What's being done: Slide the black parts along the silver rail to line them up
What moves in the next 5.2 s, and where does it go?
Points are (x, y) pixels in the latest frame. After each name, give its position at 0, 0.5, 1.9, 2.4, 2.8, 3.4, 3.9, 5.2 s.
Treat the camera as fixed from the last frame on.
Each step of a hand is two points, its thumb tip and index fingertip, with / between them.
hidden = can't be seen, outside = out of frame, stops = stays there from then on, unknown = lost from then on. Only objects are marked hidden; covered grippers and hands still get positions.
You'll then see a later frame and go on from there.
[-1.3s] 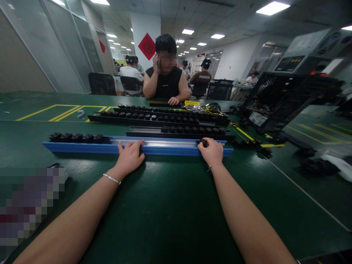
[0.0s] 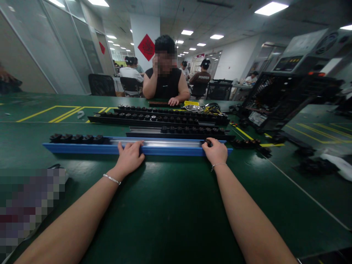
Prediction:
black plastic slider clip: (209, 143) (211, 143) (215, 143) (217, 143) (218, 144) (220, 144) (221, 144) (224, 143)
right hand: (206, 143)/(206, 140) (208, 143)/(208, 140) (212, 143)/(212, 140) (214, 143)/(214, 141) (214, 143)/(215, 141) (216, 144)/(216, 140) (217, 144)/(216, 140) (221, 144)/(221, 140)

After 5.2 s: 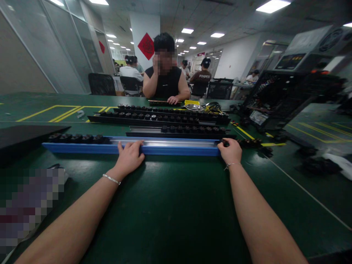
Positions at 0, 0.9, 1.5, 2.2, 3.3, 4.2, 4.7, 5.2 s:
black plastic slider clip: (225, 143) (229, 143) (234, 143) hidden hidden hidden hidden hidden
black plastic slider clip: (98, 138) (98, 138) (98, 138) (98, 138) (98, 138) (100, 139) (102, 140) (107, 140)
left hand: (142, 153)/(144, 144) (142, 153)/(144, 144) (142, 153)/(144, 145) (142, 152)/(143, 145) (135, 142)/(132, 137) (114, 141)/(110, 139) (114, 141)/(112, 139) (116, 142)/(116, 139)
right hand: (221, 143)/(222, 140) (224, 144)/(225, 140) (227, 144)/(230, 140) unknown

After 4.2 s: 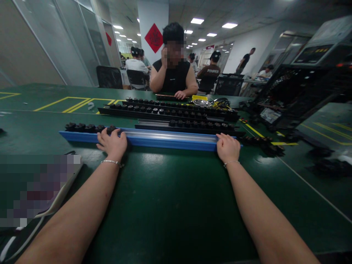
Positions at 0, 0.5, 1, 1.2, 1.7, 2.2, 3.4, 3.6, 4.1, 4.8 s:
black plastic slider clip: (111, 130) (113, 130) (117, 131) (119, 131) (122, 131) (124, 131) (128, 131) (129, 131) (131, 131) (135, 132)
left hand: (123, 133)/(120, 131) (124, 133)/(121, 130) (126, 133)/(125, 131) (126, 133)/(123, 129) (127, 133)/(113, 125) (125, 134)/(115, 126) (125, 134)/(125, 130) (125, 134)/(125, 130) (127, 135)/(126, 130) (131, 135)/(132, 131)

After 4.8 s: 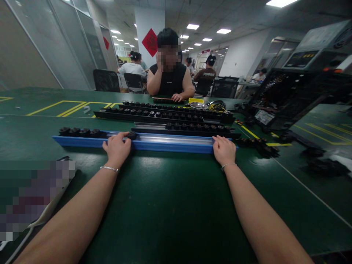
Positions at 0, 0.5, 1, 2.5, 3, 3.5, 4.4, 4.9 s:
black plastic slider clip: (131, 136) (134, 135) (137, 135) (143, 136) (145, 136) (148, 136) (149, 137) (151, 137)
left hand: (127, 139)/(129, 134) (130, 139)/(132, 135) (133, 139)/(134, 135) (140, 141)/(140, 134) (143, 142)/(143, 134) (145, 143)/(144, 134) (146, 144)/(146, 134) (148, 145)/(147, 134)

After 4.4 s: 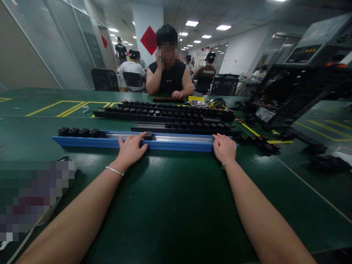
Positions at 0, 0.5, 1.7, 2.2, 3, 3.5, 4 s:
black plastic slider clip: (149, 136) (150, 136) (155, 136) (157, 136) (160, 136) (161, 136) (164, 136)
left hand: (146, 143)/(145, 133) (147, 144)/(147, 133) (154, 148)/(152, 133) (155, 149)/(154, 133) (156, 153)/(157, 135) (153, 151)/(156, 138) (153, 151)/(156, 140)
right hand: (216, 140)/(212, 136) (216, 140)/(212, 136) (216, 140)/(212, 136) (216, 140)/(212, 135) (167, 149)/(162, 140) (169, 148)/(163, 140) (172, 147)/(166, 140)

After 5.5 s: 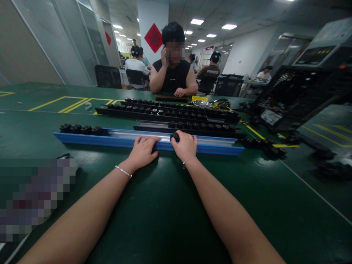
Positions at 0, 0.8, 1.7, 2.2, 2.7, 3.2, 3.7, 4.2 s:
black plastic slider clip: (175, 136) (179, 137) (184, 137) (187, 137) (191, 137) (192, 137) (195, 138) (197, 138)
right hand: (173, 138)/(174, 134) (177, 139)/(178, 136) (182, 139)/(182, 138) (186, 139)/(186, 138) (188, 140)/(189, 138) (189, 140)/(190, 138) (192, 140)/(192, 138) (194, 140)/(194, 139)

